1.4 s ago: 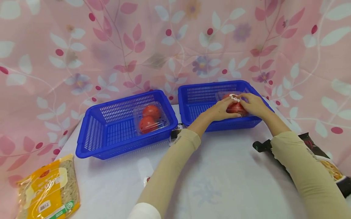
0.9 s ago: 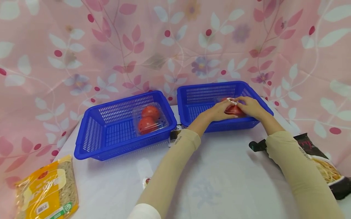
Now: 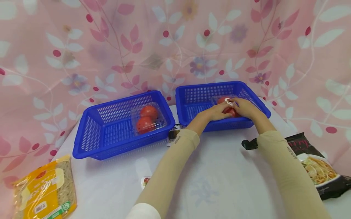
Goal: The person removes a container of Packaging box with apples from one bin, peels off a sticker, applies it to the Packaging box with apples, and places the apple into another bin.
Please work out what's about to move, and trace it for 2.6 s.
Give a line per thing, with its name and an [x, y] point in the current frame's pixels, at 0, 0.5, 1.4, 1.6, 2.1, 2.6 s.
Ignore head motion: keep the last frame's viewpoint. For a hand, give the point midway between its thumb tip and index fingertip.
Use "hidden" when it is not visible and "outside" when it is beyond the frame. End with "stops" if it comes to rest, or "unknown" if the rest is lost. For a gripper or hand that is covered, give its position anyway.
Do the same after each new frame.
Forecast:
left hand: [233, 110] [226, 107] [208, 104] [203, 104] [189, 102] [173, 102]
right hand: [231, 102] [230, 101] [218, 100] [214, 100] [201, 101] [183, 102]

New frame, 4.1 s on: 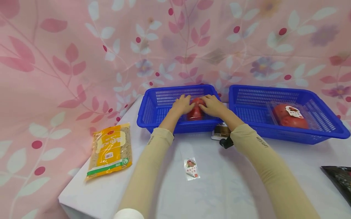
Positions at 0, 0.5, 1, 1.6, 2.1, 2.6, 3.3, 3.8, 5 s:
clear plastic box of apples: [196, 109] [195, 109] [195, 109] [194, 110] [194, 110] [193, 109] [194, 108] [195, 106] [206, 100]
left hand: [192, 100] [189, 102] [190, 102] [189, 103] [188, 103] [189, 102] [189, 100] [192, 98] [204, 93]
right hand: [198, 102] [198, 102] [197, 102] [193, 103] [194, 102] [194, 103] [195, 102] [196, 99] [207, 94]

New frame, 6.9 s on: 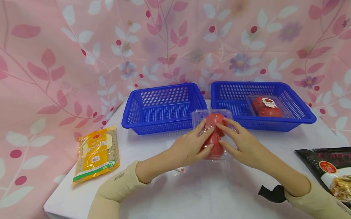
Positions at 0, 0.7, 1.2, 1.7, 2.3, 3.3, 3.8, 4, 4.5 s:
clear plastic box of apples: [214, 135] [212, 154] stops
white sticker backing strip: [178, 171] [178, 171] [178, 171] [178, 171] [178, 171] [178, 171] [178, 152] [180, 150] [183, 149]
left hand: [213, 137] [210, 157] [208, 158] [208, 158] [193, 156] [178, 155] [175, 155] [176, 153] [179, 156]
right hand: [217, 134] [215, 154] [213, 155] [214, 155] [209, 152] [198, 157] [198, 159] stops

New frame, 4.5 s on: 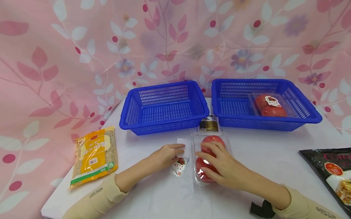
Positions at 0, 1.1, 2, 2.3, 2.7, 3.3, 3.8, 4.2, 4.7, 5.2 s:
fruit label sticker: [179, 166] [187, 160] [195, 163] [197, 164] [200, 163] [200, 162] [201, 162] [200, 162] [201, 162] [205, 158]
white sticker backing strip: [182, 156] [185, 152] [194, 151] [195, 152] [197, 151] [196, 150] [194, 150] [192, 149] [190, 149] [181, 146]
left hand: [178, 157] [185, 150] [193, 152] [195, 155] [195, 156] [192, 153] [191, 152] [190, 150] [187, 149] [178, 148]
right hand: [198, 163] [195, 153] [199, 154] [200, 153] [200, 152] [201, 151] [203, 153] [203, 154] [203, 153] [208, 149]

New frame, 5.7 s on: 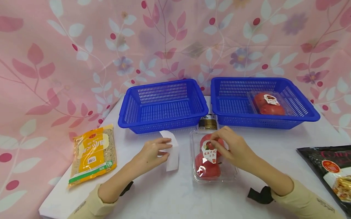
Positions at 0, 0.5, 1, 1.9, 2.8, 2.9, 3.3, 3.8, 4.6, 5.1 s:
white sticker backing strip: [172, 150] [170, 155] [168, 157] [167, 146] stops
left hand: [169, 151] [167, 153] [164, 163] [189, 156] [208, 158] [207, 159] [205, 163] [206, 164] [206, 156] [206, 154]
right hand: [211, 144] [213, 143] [213, 144] [214, 142] [212, 141] [212, 141] [212, 141] [212, 142] [217, 149] [219, 155]

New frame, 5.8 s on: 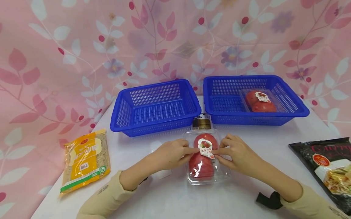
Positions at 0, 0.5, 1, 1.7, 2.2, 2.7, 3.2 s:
clear plastic box of apples: [205, 157] [205, 157] [205, 157] [206, 157] [207, 156] [213, 147] [222, 135]
fruit label sticker: [206, 148] [206, 148] [206, 148] [207, 149] [209, 149] [216, 140] [225, 127]
left hand: [194, 155] [190, 156] [188, 151] [199, 152] [204, 153] [214, 147] [222, 137]
right hand: [214, 156] [219, 154] [218, 149] [214, 150] [214, 151] [221, 143] [231, 128]

